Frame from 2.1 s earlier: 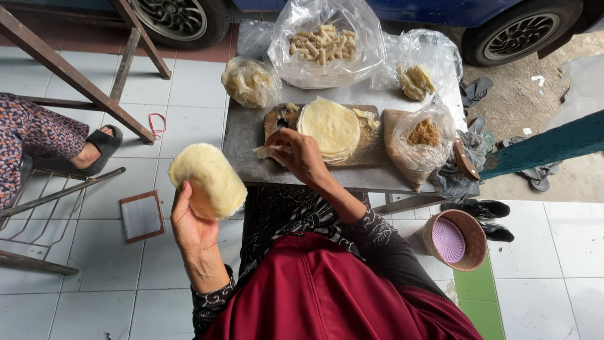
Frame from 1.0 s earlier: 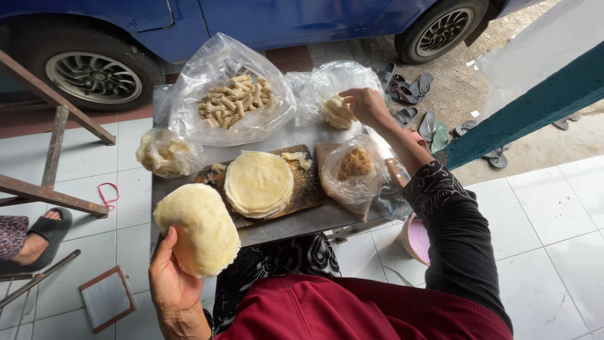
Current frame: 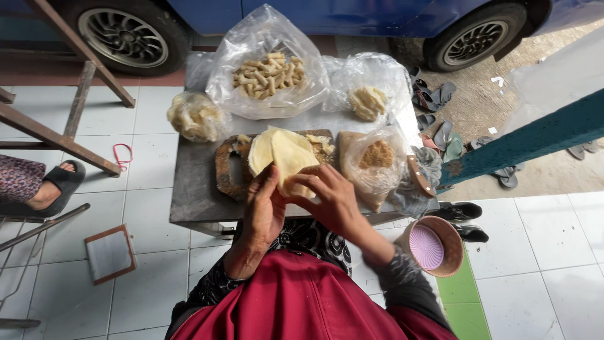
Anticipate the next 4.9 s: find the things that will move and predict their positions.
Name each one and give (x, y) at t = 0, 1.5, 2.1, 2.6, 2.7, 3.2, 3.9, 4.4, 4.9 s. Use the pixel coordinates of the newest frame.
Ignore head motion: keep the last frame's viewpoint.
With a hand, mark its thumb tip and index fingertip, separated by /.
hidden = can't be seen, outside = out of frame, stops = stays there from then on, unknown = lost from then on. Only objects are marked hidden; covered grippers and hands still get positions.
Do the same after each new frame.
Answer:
handful of thin round pastry wrappers: (293, 162) (274, 194) (284, 203) (271, 213) (265, 213) (168, 224) (188, 214) (243, 210) (272, 199)
single thin round pastry wrapper: hidden hidden hidden (301, 210) (301, 207) (375, 174) (285, 155) stops
left hand: (270, 171)/(279, 159) (265, 196)/(262, 191) (279, 201)/(280, 189) (252, 209)/(258, 204) (239, 212)/(245, 206) (148, 226)/(148, 216) (164, 217)/(168, 213) (223, 210)/(227, 200) (257, 207)/(267, 197)
right hand: (293, 199)/(294, 182) (292, 190)/(296, 181) (301, 182)/(307, 173) (319, 191)/(312, 190) (325, 192)/(313, 192) (398, 168)/(391, 154) (291, 173)/(285, 170) (285, 198)/(286, 184) (278, 226)/(284, 210)

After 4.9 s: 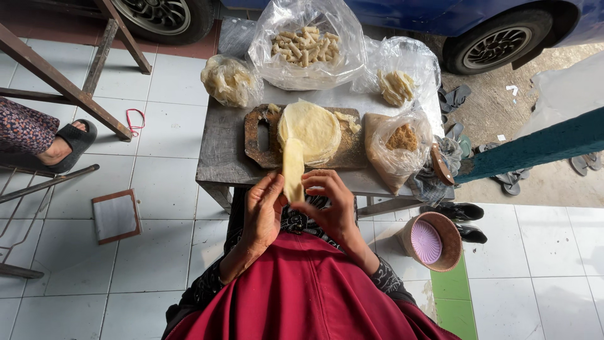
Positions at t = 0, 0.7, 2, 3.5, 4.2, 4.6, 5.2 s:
handful of thin round pastry wrappers: (293, 172) (309, 189) (309, 196) (315, 228) (297, 182) (300, 176) (293, 170)
left hand: (278, 178)/(288, 170) (316, 207)/(306, 188) (301, 203)/(292, 182) (306, 207)/(308, 195) (269, 176)/(299, 161) (279, 177)/(313, 175) (284, 175)/(301, 165)
right hand: (297, 199)/(305, 184) (314, 198)/(315, 198) (322, 185)/(318, 186) (322, 208)/(321, 197) (311, 173)/(310, 154) (304, 182)/(298, 177) (322, 176)/(317, 169)

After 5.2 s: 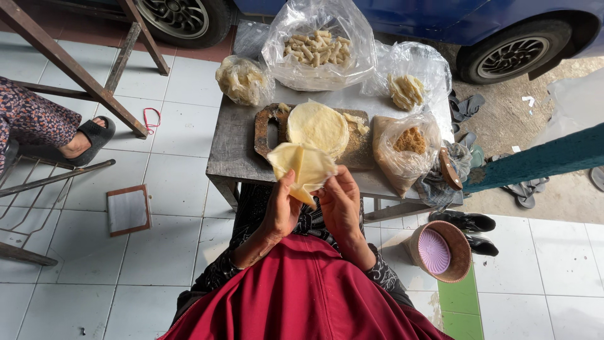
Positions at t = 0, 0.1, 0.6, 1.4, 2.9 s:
handful of thin round pastry wrappers: (300, 170) (302, 171) (318, 186) (311, 180) (225, 165)
single thin round pastry wrapper: hidden hidden hidden (332, 175) (321, 133)
left hand: (292, 174)/(308, 166) (292, 175)/(306, 160) (322, 198)/(314, 174) (311, 185)/(309, 182) (197, 169)/(205, 161)
right hand: (329, 176)/(324, 169) (341, 175)/(326, 166) (323, 179)/(326, 176) (340, 178)/(333, 169) (318, 168)/(315, 145)

